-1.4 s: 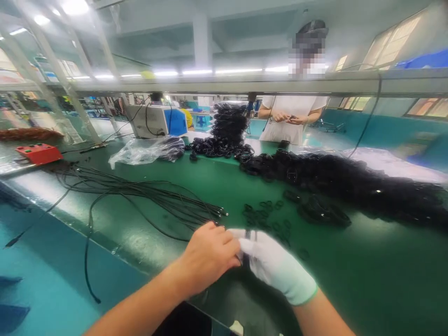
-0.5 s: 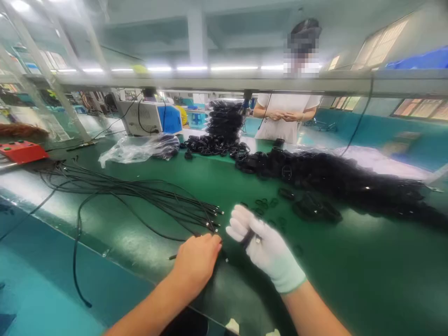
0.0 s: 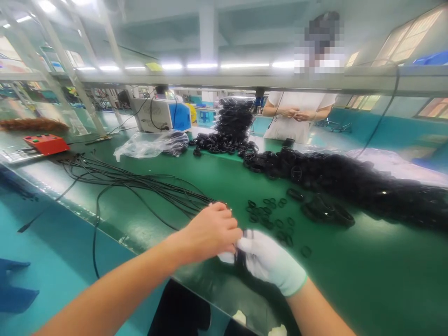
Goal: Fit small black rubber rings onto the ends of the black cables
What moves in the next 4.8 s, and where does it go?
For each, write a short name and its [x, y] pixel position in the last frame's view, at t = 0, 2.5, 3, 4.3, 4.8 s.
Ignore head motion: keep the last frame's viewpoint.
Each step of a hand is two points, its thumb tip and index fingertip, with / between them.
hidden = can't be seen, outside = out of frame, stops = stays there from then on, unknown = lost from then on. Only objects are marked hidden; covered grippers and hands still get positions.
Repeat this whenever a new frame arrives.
coiled black cable: [242, 252] [222, 277] [230, 254] [239, 250] [254, 247]
left hand: [241, 248]/[231, 243] [217, 261]/[232, 262] [221, 246]/[236, 245] [229, 241]/[234, 242] [231, 231]/[231, 228]
right hand: [238, 239]/[231, 238] [245, 265]/[230, 267] [216, 286]/[213, 252] [228, 261]/[223, 259] [250, 244]/[242, 240]

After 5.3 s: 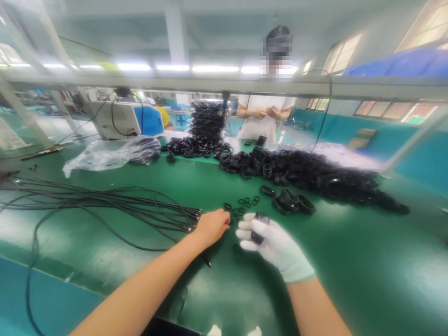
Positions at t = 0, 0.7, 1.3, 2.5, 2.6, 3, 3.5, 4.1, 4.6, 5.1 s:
coiled black cable: [259, 229] [243, 240] [238, 244] [225, 245] [232, 249] [234, 248] [221, 247] [218, 244] [217, 246] [216, 250]
left hand: [228, 226]/[228, 227] [225, 238]/[222, 248] [214, 286]/[220, 272] [207, 251]/[215, 261] [206, 259]/[211, 272] [216, 243]/[224, 226] [213, 235]/[224, 231] [218, 232]/[222, 229] [220, 252]/[213, 254] [207, 247]/[216, 241]
right hand: [251, 220]/[248, 218] [239, 240]/[229, 232] [236, 247]/[225, 240] [215, 263]/[213, 244] [218, 276]/[217, 249] [227, 271]/[217, 239] [230, 228]/[210, 244] [214, 254]/[208, 239] [211, 264]/[207, 241] [212, 272]/[204, 247]

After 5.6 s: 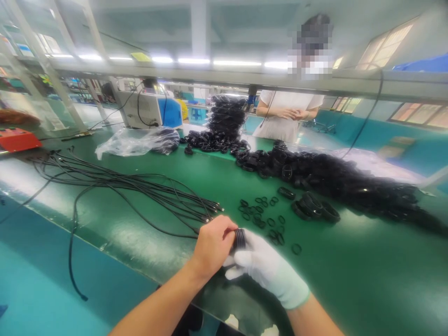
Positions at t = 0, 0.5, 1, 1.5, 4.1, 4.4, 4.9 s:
left hand: [228, 232]/[237, 232] [237, 234]/[241, 231] [238, 235]/[241, 229] [230, 224]/[238, 226] unknown
right hand: [234, 256]/[226, 236] [236, 256]/[228, 236] [236, 256]/[227, 236] [237, 255]/[228, 236] [342, 240]/[345, 234] [234, 217]/[239, 203] [175, 187]/[183, 182]

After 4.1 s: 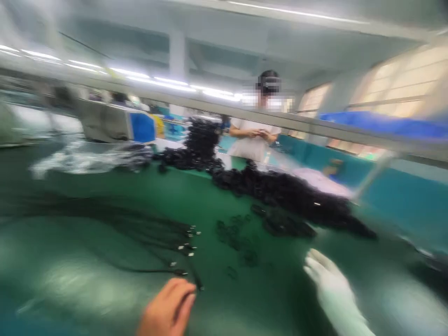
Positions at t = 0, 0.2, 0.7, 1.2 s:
right hand: [308, 254]/[310, 248] [213, 242]/[218, 226] [149, 212]/[157, 205] [156, 183]/[168, 183]

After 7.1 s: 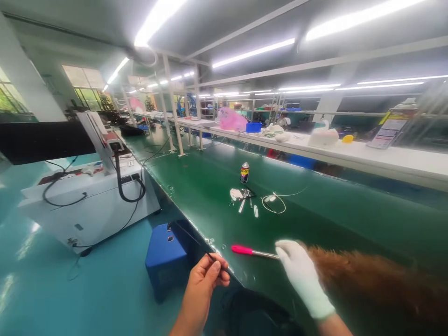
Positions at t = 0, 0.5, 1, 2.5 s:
long black cable: [214, 261] [225, 227] [231, 211] [260, 204]
small white cloth: [236, 194] [228, 180] [218, 165] [269, 176]
right hand: [280, 247]/[277, 245] [235, 191]/[238, 190] [237, 189]/[237, 193] [270, 216]/[263, 218]

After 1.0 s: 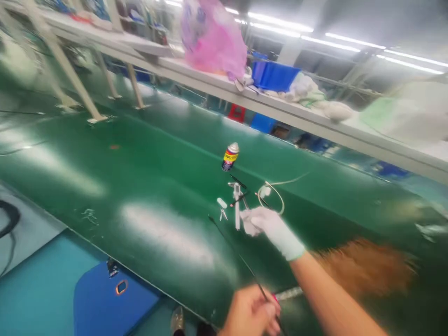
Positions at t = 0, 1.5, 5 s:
long black cable: [260, 287] [370, 314] [301, 314]
left hand: [280, 310]/[280, 318] [355, 281]/[349, 287] unknown
right hand: [248, 217]/[245, 220] outside outside

